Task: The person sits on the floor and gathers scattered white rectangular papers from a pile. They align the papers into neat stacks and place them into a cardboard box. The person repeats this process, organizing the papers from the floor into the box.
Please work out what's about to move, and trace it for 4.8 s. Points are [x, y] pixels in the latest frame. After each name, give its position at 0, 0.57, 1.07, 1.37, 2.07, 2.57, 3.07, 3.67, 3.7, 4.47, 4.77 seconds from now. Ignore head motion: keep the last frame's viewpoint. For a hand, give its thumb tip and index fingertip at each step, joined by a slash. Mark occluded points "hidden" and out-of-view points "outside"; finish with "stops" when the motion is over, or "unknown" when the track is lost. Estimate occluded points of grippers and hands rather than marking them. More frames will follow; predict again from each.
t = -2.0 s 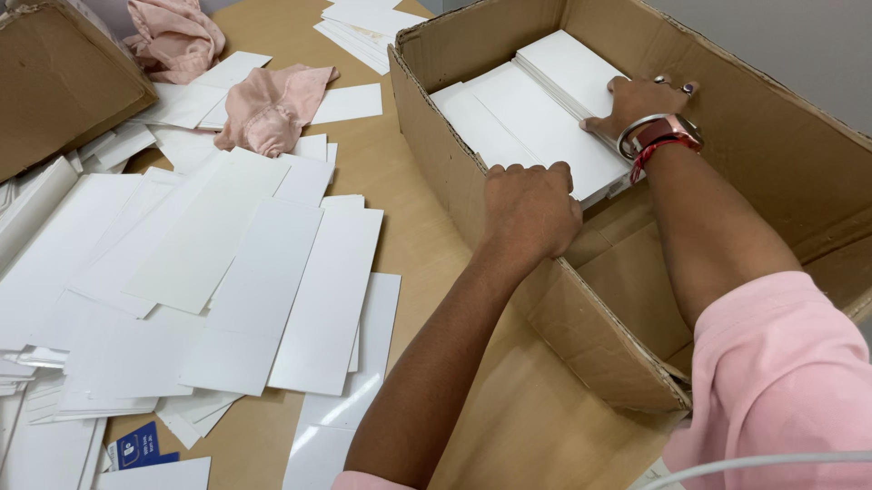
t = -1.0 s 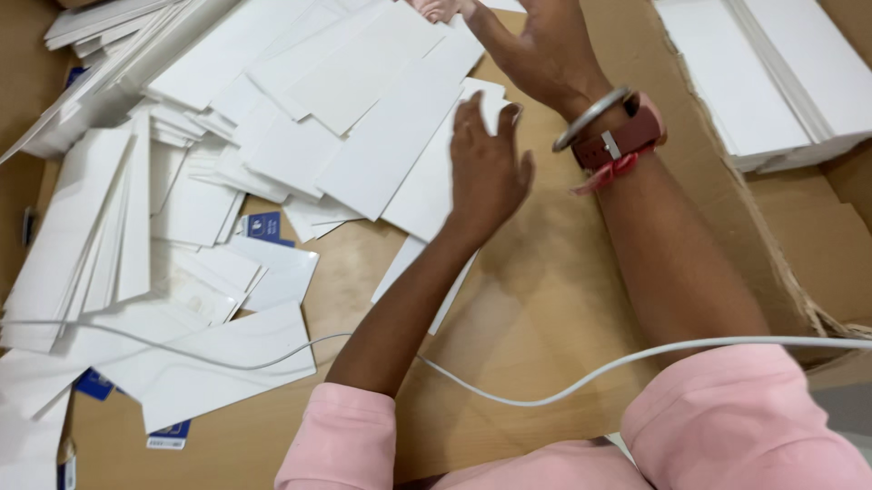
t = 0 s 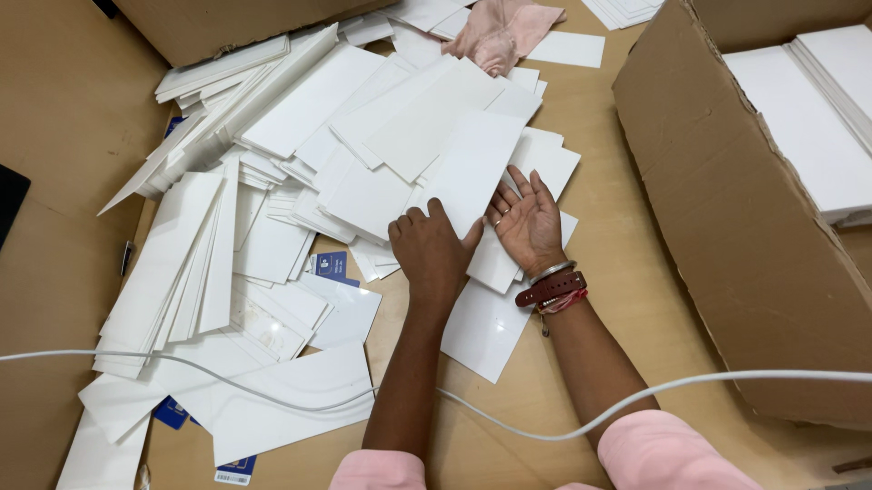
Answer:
stack of white papers: [470, 174] [521, 195] [515, 199] [511, 200] [513, 199] [511, 199] [516, 217] [510, 201] [507, 200] [504, 207] [512, 202]
white paper sheet: hidden hidden hidden [448, 171] [433, 173] [443, 175] [494, 163] hidden hidden hidden hidden
white paper sheet: hidden hidden hidden hidden hidden [390, 157] [390, 157] [415, 160] [415, 160] [494, 184] hidden
left hand: [481, 222]/[434, 217] [468, 206]/[443, 188] [429, 169]/[379, 123] [416, 190]/[372, 154] [449, 224]/[412, 219] [401, 204]/[386, 202] [435, 193]/[434, 199] [417, 235]/[373, 181] [413, 238]/[367, 182] [489, 239]/[438, 202] [488, 239]/[438, 194]
right hand: [536, 171]/[505, 163] [586, 176]/[510, 150] [574, 169]/[505, 156] [564, 166]/[502, 156] [565, 170]/[502, 156] [560, 168]/[500, 152] [565, 168]/[516, 154] [572, 171]/[501, 155] [571, 171]/[498, 156] stops

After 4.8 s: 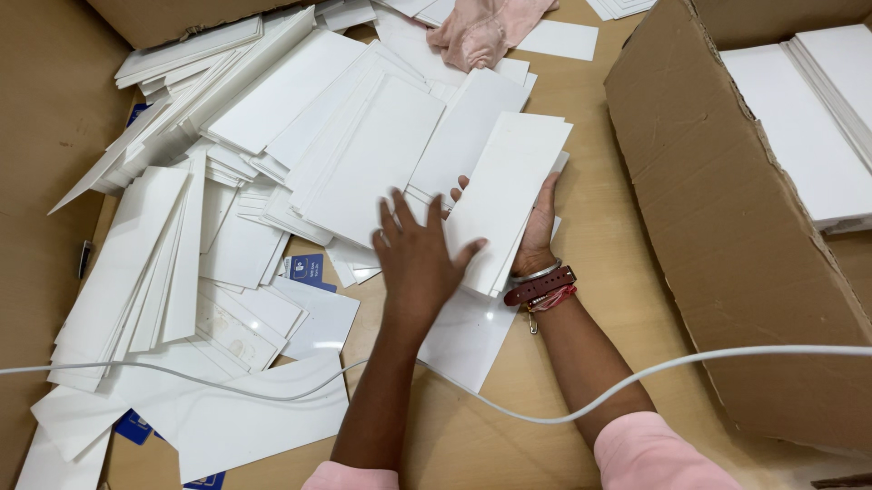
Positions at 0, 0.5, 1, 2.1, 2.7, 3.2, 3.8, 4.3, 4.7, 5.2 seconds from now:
white paper sheet: [377, 161] [386, 158] [405, 152] hidden hidden hidden hidden hidden hidden hidden
white paper sheet: hidden hidden hidden [394, 157] [378, 157] [385, 150] [509, 182] hidden hidden hidden
white paper sheet: hidden hidden hidden hidden hidden hidden [369, 156] [371, 152] [315, 148] [492, 159]
left hand: [480, 245]/[428, 197] [384, 233]/[344, 194] [423, 212]/[364, 189] [384, 225]/[333, 181] [391, 229]/[315, 195] [397, 221]/[329, 179] [502, 238]/[443, 211] [375, 234]/[328, 191] [352, 216]/[283, 189] [482, 217]/[422, 182]
right hand: [563, 172]/[487, 157] [551, 170]/[478, 164] [551, 167]/[479, 164] [539, 165]/[478, 163] [541, 167]/[479, 165] [545, 165]/[479, 162] [572, 170]/[487, 158] [541, 169]/[480, 163] [559, 168]/[482, 159] [564, 168]/[494, 153]

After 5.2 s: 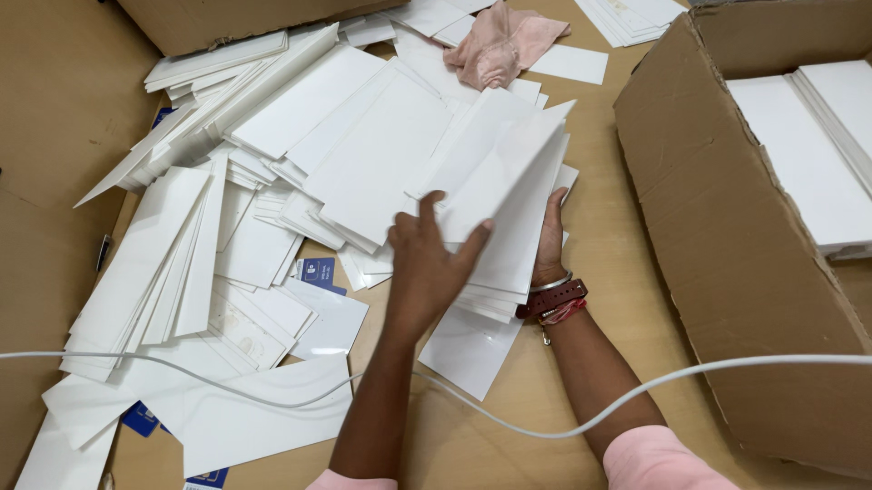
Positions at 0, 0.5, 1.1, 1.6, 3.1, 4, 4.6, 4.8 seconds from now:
stack of white papers: [515, 231] [516, 215] [503, 216] [504, 217] [517, 216] [517, 213] [509, 213] [505, 218]
white paper sheet: [501, 174] [516, 205] hidden hidden hidden hidden hidden hidden
white paper sheet: hidden hidden hidden hidden [379, 142] [379, 142] [383, 143] [363, 149]
left hand: [490, 229]/[433, 194] [490, 248]/[441, 209] [383, 230]/[334, 184] [385, 211]/[333, 183] [433, 250]/[400, 200] [512, 265]/[462, 243] [379, 212]/[341, 183] [375, 222]/[328, 196]
right hand: [570, 185]/[502, 170] [570, 187]/[495, 177] [549, 184]/[481, 183] [548, 183]/[481, 182] [576, 187]/[508, 170] [541, 189]/[494, 183] [535, 188]/[483, 185] [529, 191]/[480, 189]

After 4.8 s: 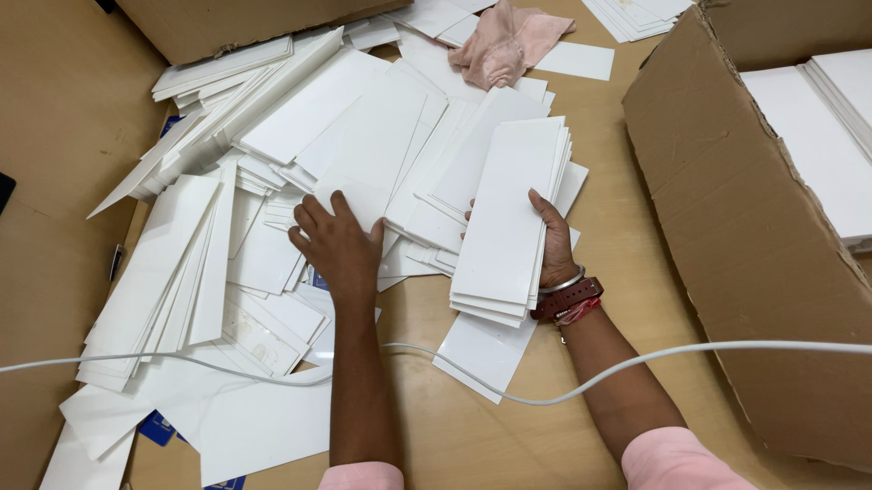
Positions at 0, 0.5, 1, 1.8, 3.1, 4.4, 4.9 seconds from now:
stack of white papers: [511, 218] [510, 222] [518, 215] [509, 214] [510, 212] [442, 230] [424, 205]
white paper sheet: [368, 152] [358, 152] [520, 208] hidden hidden hidden hidden
left hand: [381, 225]/[334, 200] [385, 222]/[322, 202] [519, 299]/[468, 254] [380, 224]/[339, 196] [378, 222]/[355, 183] [418, 322]/[406, 310] [429, 339]/[351, 225]
right hand: [534, 190]/[485, 189] [537, 190]/[485, 190] [549, 189]/[492, 185] [525, 194]/[475, 199] [523, 201]/[485, 194] [469, 196]/[422, 196] [403, 253]/[394, 208]

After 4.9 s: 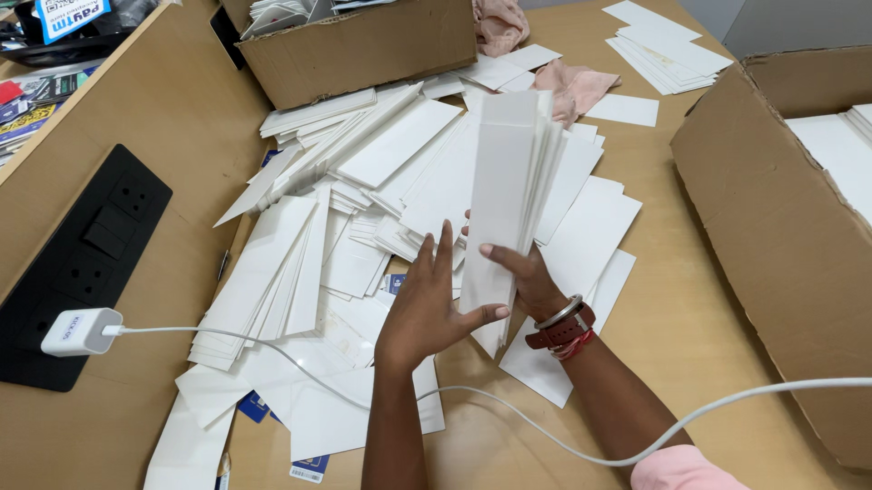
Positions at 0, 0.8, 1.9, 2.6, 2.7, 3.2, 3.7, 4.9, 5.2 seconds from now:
stack of white papers: [504, 211] [447, 259] [448, 270] [444, 280] [440, 279] [427, 277] [436, 265] [468, 259] [642, 210]
left hand: [508, 321]/[444, 225] [505, 289]/[422, 191] [501, 290]/[460, 223] [495, 296]/[436, 197] [490, 295]/[442, 205] [482, 297]/[417, 192] [491, 297]/[403, 180] [477, 229]/[383, 153] [557, 124]/[523, 84]
right hand: [487, 248]/[475, 215] [444, 318]/[444, 253] [448, 343]/[442, 271] [447, 354]/[437, 259] [446, 353]/[432, 268] [438, 348]/[427, 299] [441, 353]/[425, 285] [503, 344]/[496, 241] [650, 303]/[647, 197]

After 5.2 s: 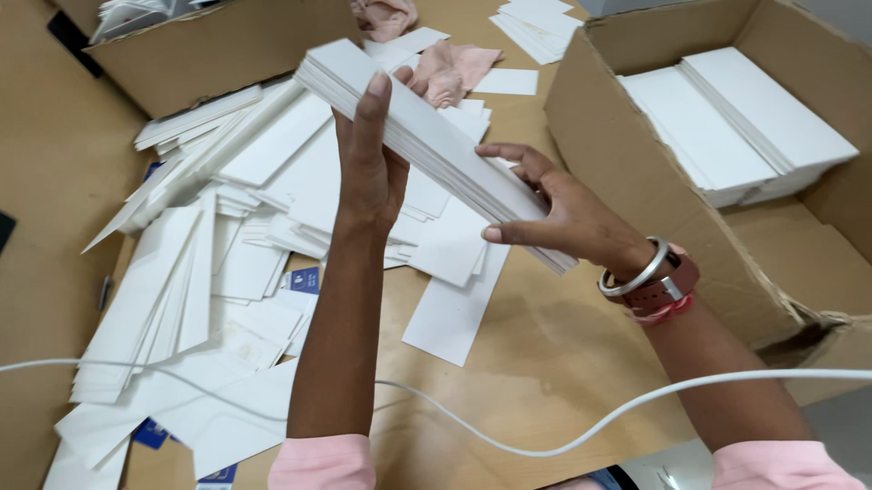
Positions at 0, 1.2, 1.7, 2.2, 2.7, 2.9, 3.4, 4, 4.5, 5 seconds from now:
stack of white papers: [436, 152] [716, 86] [706, 91] [702, 87] [704, 87] [702, 88] [703, 89] [705, 102] stops
left hand: [377, 91]/[362, 61] [702, 181]/[685, 178] [693, 182]/[681, 177] [693, 183]/[680, 177] [691, 185]/[677, 186] [692, 184]/[679, 182] [693, 185]/[680, 184] [693, 184]/[683, 180] [647, 179]/[639, 133] [488, 242]/[470, 210]
right hand: [489, 240]/[484, 151] [686, 126]/[737, 100] [681, 149]/[737, 111] [681, 147]/[733, 111] [679, 145]/[749, 101] [678, 147]/[747, 107] [689, 136]/[752, 100] [777, 99]/[830, 122] unknown

